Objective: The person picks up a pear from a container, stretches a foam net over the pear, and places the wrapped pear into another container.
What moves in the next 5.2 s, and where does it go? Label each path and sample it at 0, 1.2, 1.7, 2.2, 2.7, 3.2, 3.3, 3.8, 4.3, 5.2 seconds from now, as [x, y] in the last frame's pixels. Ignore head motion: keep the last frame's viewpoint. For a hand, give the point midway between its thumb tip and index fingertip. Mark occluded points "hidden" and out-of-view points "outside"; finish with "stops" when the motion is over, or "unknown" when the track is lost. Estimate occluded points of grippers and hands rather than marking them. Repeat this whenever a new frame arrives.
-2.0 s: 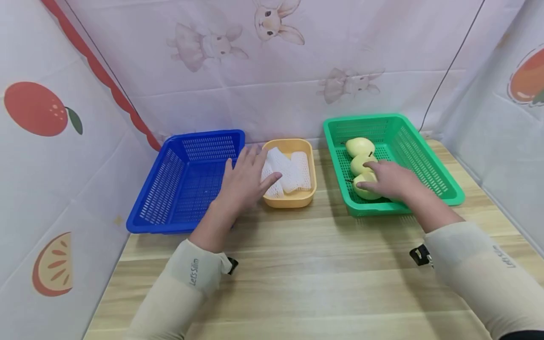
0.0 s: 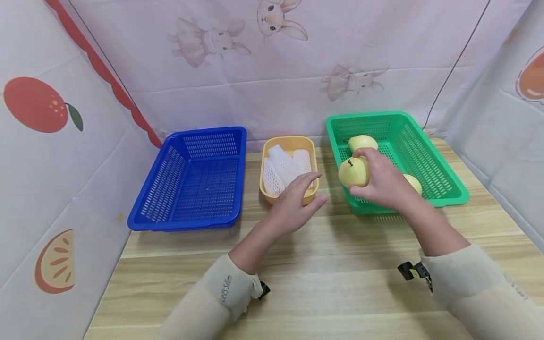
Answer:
yellow pear: [354, 173] [321, 193] [314, 200] [305, 210] [298, 219] [297, 230] [297, 231] [296, 235] stops
left hand: [321, 183] [314, 185] [307, 191] [300, 201] [293, 210] [291, 220] [291, 222] stops
right hand: [349, 172] [315, 190] [306, 196] [299, 205] [297, 215] [293, 225] [293, 227] [291, 230] stops

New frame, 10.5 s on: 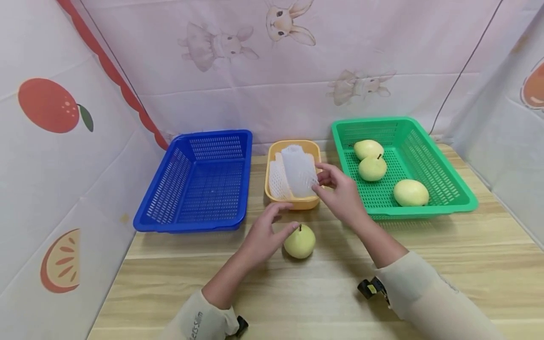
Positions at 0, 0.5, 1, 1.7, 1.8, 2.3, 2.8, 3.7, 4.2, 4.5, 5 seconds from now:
white foam net sleeve: [299, 172] [298, 185] [295, 191] [295, 195] [295, 195] [296, 200] [298, 207] [300, 217] stops
left hand: [292, 214] [283, 200] [284, 200] [283, 201] [283, 201] [283, 204] [287, 210] [289, 219] [291, 223] [292, 224] [293, 227]
right hand: [310, 176] [309, 189] [305, 199] [309, 197] [309, 196] [308, 201] [306, 206] [306, 214] [300, 218] [300, 221] [300, 223]

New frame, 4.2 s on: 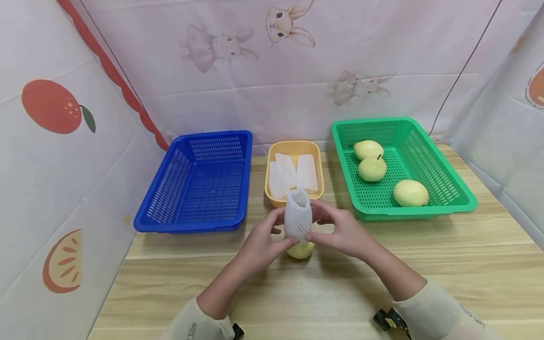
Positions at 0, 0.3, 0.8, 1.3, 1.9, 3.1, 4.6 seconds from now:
white foam net sleeve: [298, 217] [299, 217] [299, 219] [300, 222] [302, 227] [299, 231] [299, 236]
left hand: [291, 223] [292, 225] [293, 227] [294, 231] [292, 236] [291, 242] [293, 241]
right hand: [300, 219] [300, 222] [300, 224] [301, 230] [302, 235] [293, 239] [299, 245]

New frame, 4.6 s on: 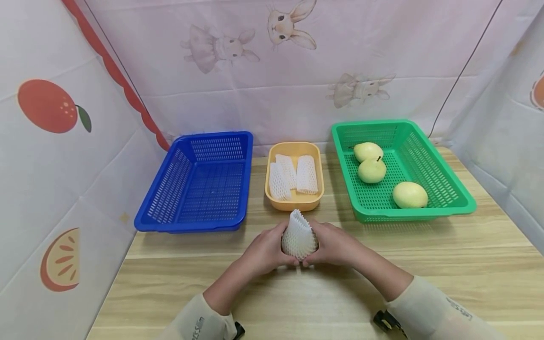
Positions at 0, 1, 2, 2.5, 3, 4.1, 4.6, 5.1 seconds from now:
yellow pear: [299, 243] [299, 241] [300, 234] [300, 236] [298, 233] [299, 216] [300, 221] [299, 221]
white foam net sleeve: [299, 237] [299, 235] [300, 229] [300, 231] [298, 230] [299, 213] [300, 218] [299, 218]
left hand: [293, 242] [293, 241] [296, 236] [298, 237] [297, 236] [293, 216] [296, 222] [295, 220]
right hand: [298, 245] [297, 240] [298, 237] [299, 238] [298, 234] [298, 221] [299, 225] [300, 227]

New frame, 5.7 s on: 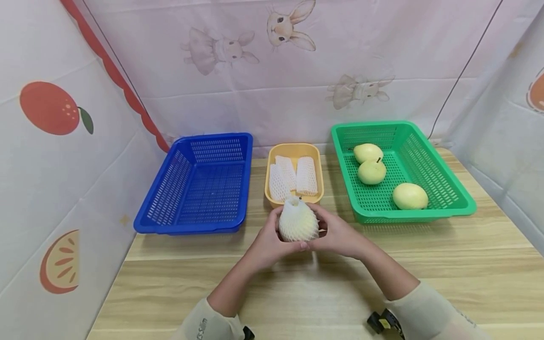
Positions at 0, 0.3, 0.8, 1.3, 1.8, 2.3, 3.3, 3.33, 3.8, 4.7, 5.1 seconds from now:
yellow pear: [298, 224] [298, 223] [297, 220] [296, 221] [294, 221] [293, 219] [272, 203] [270, 202] [236, 185] [221, 190] [225, 194]
white foam net sleeve: [298, 221] [298, 220] [296, 218] [295, 220] [294, 220] [292, 218] [272, 202] [270, 201] [236, 185] [221, 190] [225, 195]
left hand: [294, 224] [295, 224] [294, 217] [293, 216] [293, 213] [292, 213] [270, 200] [269, 198] [236, 180] [220, 184] [224, 192]

